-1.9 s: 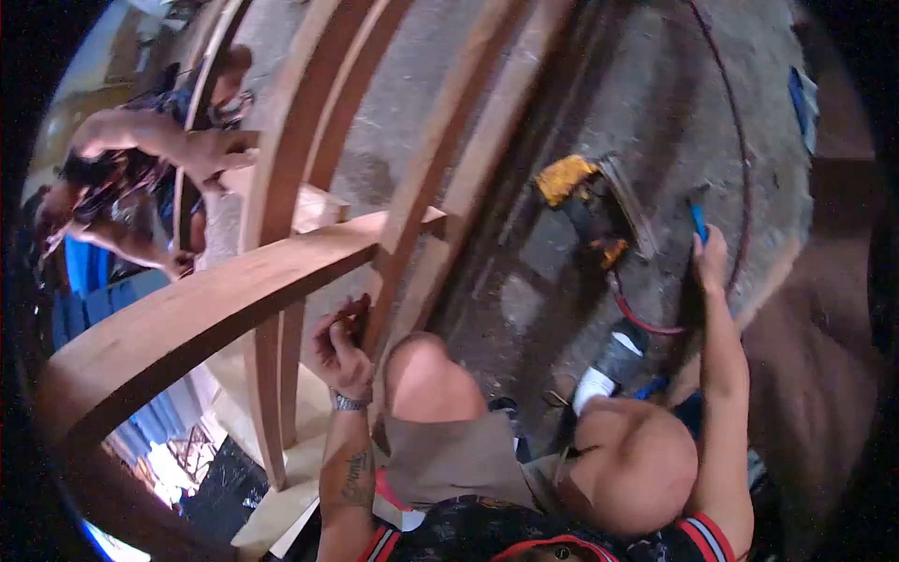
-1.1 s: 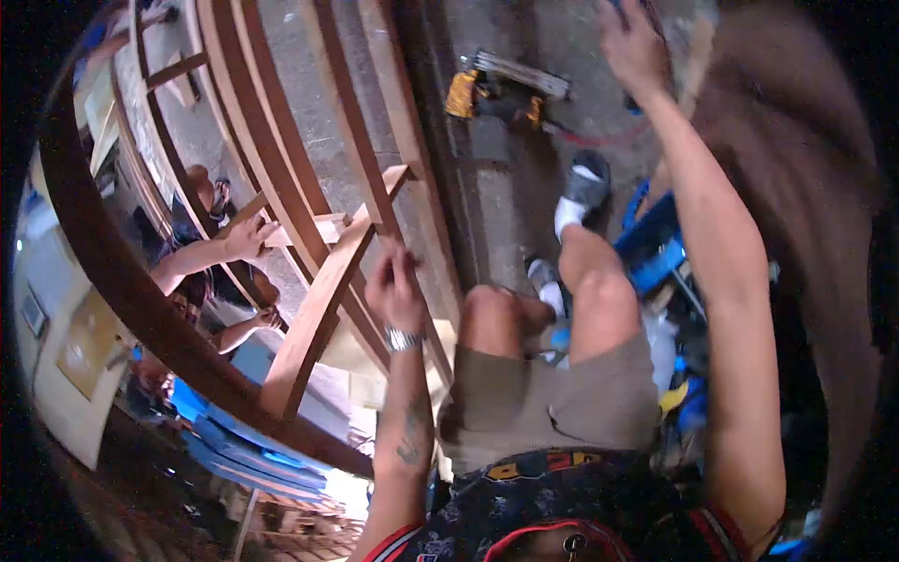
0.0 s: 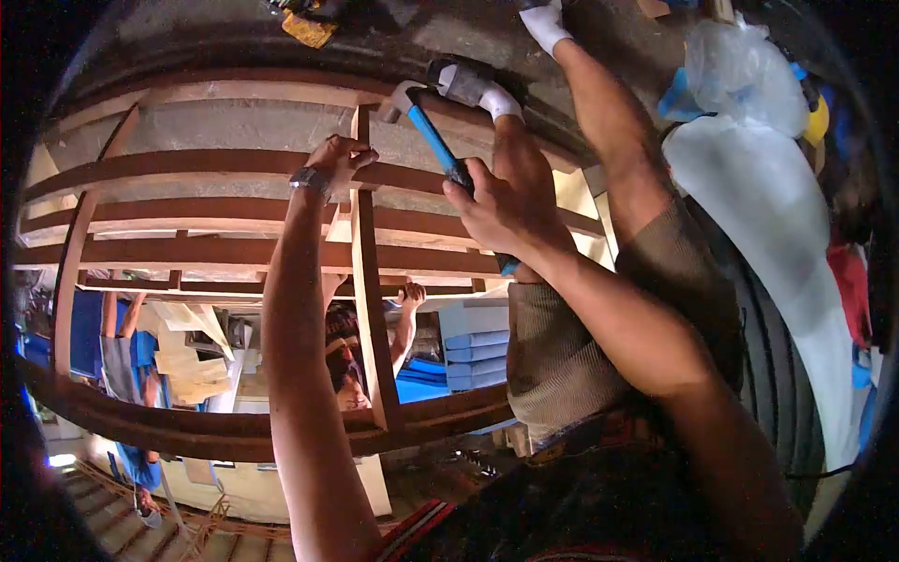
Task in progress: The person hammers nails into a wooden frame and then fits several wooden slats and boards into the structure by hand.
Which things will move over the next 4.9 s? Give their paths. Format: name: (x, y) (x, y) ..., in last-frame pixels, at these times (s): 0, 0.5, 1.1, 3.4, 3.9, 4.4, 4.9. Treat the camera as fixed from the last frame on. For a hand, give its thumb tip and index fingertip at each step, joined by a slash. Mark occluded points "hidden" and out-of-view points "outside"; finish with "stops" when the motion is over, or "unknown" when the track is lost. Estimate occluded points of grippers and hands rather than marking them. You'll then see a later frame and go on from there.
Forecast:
claw hammer with blue and black handle: (437, 145) (421, 142) (421, 161) (540, 36) (579, 43) (432, 89) (424, 131)
right hand: (451, 194)/(465, 171) (437, 174)/(448, 168) (433, 186)/(445, 173) (543, 57)/(553, 40) (555, 39)/(569, 32) (456, 150)/(473, 129) (448, 189)/(461, 179)

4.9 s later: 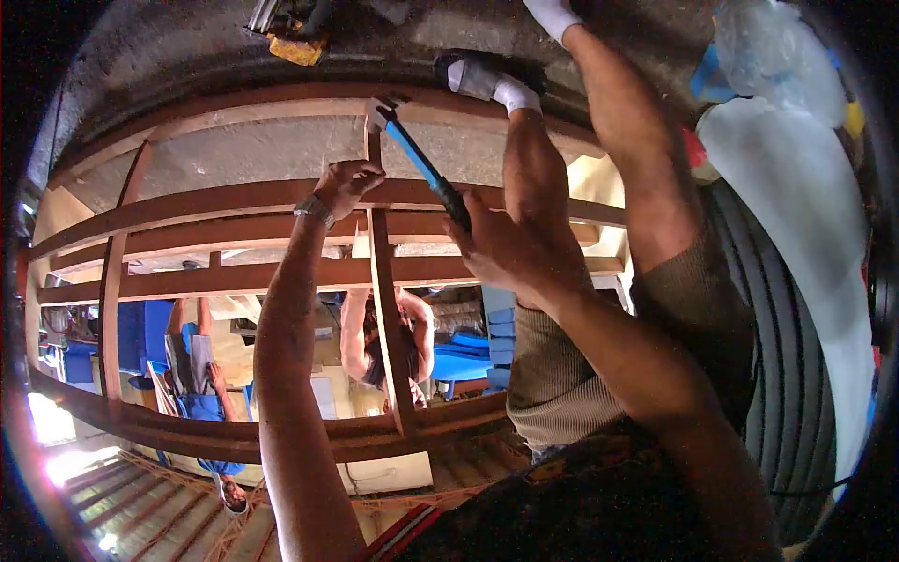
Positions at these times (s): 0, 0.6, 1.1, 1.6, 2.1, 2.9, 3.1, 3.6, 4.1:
claw hammer with blue and black handle: (419, 159) (419, 153) (420, 200) (425, 192) (456, 126) (466, 162) (430, 204) (451, 152) (425, 201)
left hand: (383, 177)/(380, 174) (380, 178)/(381, 175) (378, 180)/(378, 177) (313, 178)/(299, 186) (311, 177)/(300, 185) (390, 191)/(387, 174) (389, 188)/(383, 182) (388, 185)/(380, 182) (306, 175)/(294, 175)
right hand: (448, 220)/(463, 204) (442, 222)/(457, 212) (439, 237)/(455, 227) (443, 245)/(455, 237) (455, 195)/(474, 172) (470, 225)/(478, 198) (452, 258)/(463, 251) (447, 238)/(470, 225) (445, 257)/(454, 237)

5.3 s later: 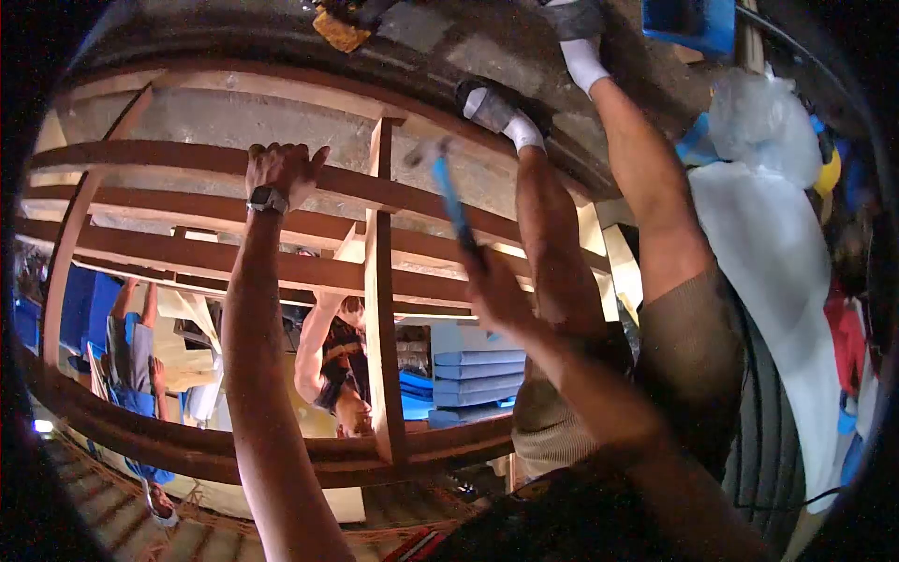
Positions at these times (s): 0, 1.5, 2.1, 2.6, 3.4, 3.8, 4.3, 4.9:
claw hammer with blue and black handle: (454, 207) (456, 211) (524, 204) (456, 210) (481, 170) (475, 243) (454, 210) (447, 214)
right hand: (463, 260)/(466, 256) (473, 252)/(474, 246) (474, 268)/(469, 256) (466, 261)/(471, 258) (478, 195)/(478, 175) (489, 251)/(492, 227) (474, 225)/(486, 210) (460, 250)/(462, 263)

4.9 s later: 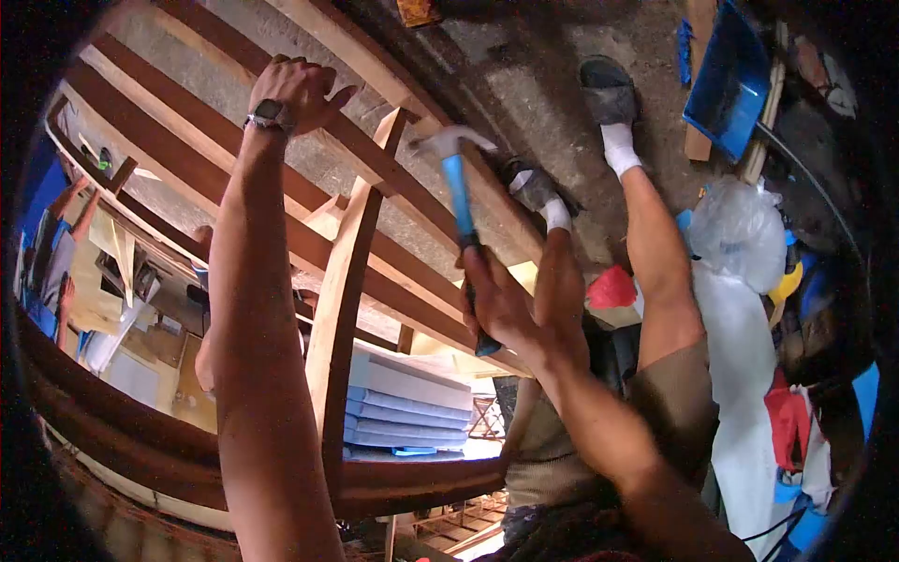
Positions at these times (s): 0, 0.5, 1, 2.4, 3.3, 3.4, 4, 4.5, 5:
claw hammer with blue and black handle: (462, 211) (464, 207) (576, 158) (446, 229) (455, 217) (479, 205) (438, 236) (487, 206) (512, 221)
right hand: (466, 254)/(457, 272) (510, 213)/(500, 234) (569, 184)/(543, 203) (472, 253)/(477, 231) (469, 255)/(487, 241) (466, 261)/(488, 244) (438, 277)/(436, 284) (475, 251)/(462, 259) (489, 243)/(474, 244)

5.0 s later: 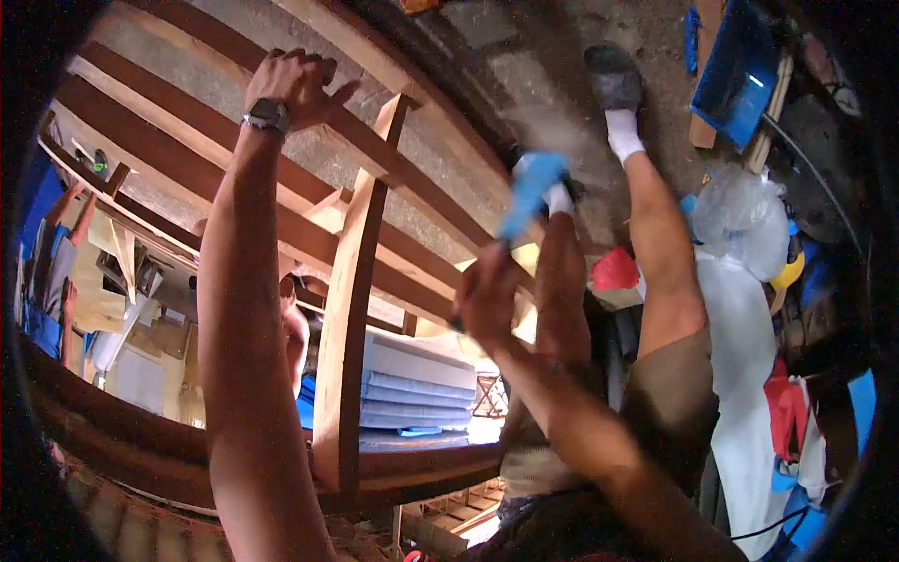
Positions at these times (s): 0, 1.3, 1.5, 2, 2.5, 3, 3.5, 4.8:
claw hammer with blue and black handle: (520, 214) (663, 135) (754, 173) (647, 166) (612, 215) (645, 194) (807, 105) hidden
left hand: (351, 82)/(318, 81) (536, 63)/(510, 48) (669, 192)/(656, 172) (610, 281)/(604, 270) (615, 329)/(620, 323) (650, 317)/(641, 314) (668, 318)/(655, 318) unknown
right hand: (498, 236)/(482, 236) (673, 170)/(666, 189) (758, 193)/(757, 217) (642, 205)/(634, 215) (598, 237)/(605, 246) (635, 222)/(632, 232) (805, 159)/(802, 178) unknown

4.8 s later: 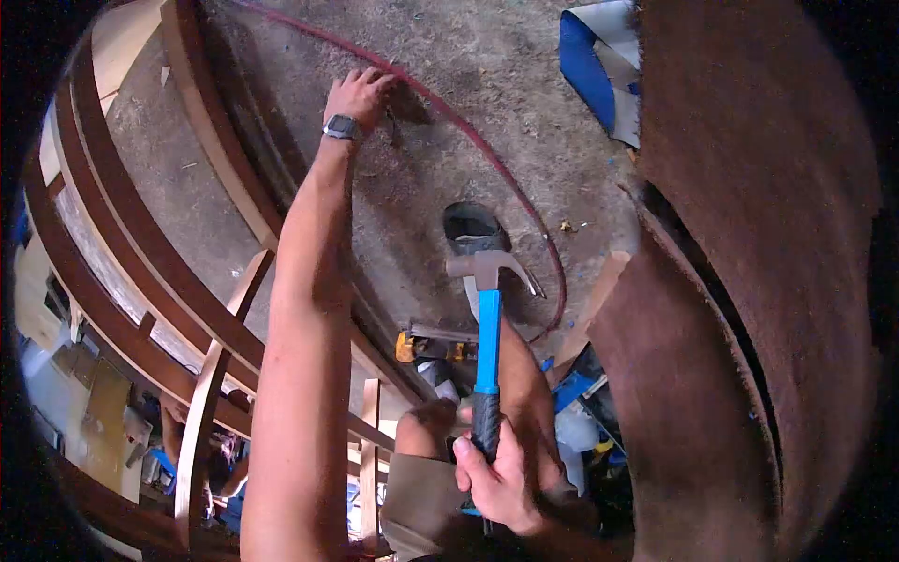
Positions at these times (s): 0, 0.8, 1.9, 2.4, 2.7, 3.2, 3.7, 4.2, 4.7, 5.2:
claw hammer with blue and black handle: (487, 358) (473, 405) (456, 466) (438, 465) (438, 471) (425, 471) (417, 470) (433, 465) (445, 465) (454, 476)
small metal nail: hidden (378, 337) (392, 437) (394, 442) (394, 443) (392, 439) (392, 442) (396, 445) hidden hidden
left hand: (379, 97)/(392, 78) (379, 345)/(373, 334) (393, 440)/(392, 434) (394, 446)/(392, 441) (394, 446)/(391, 440) (392, 442)/(388, 437) (393, 444)/(390, 438) (398, 446)/(395, 440) (376, 425)/(375, 416) (386, 430)/(380, 423)
right hand: (457, 443)/(463, 417) (444, 445)/(450, 436) (453, 486)/(456, 482) (437, 484)/(440, 481) (436, 485)/(438, 481) (428, 485)/(427, 481) (421, 483)/(421, 480) (431, 482)/(428, 479) (440, 481)/(437, 479) (444, 483)/(436, 483)

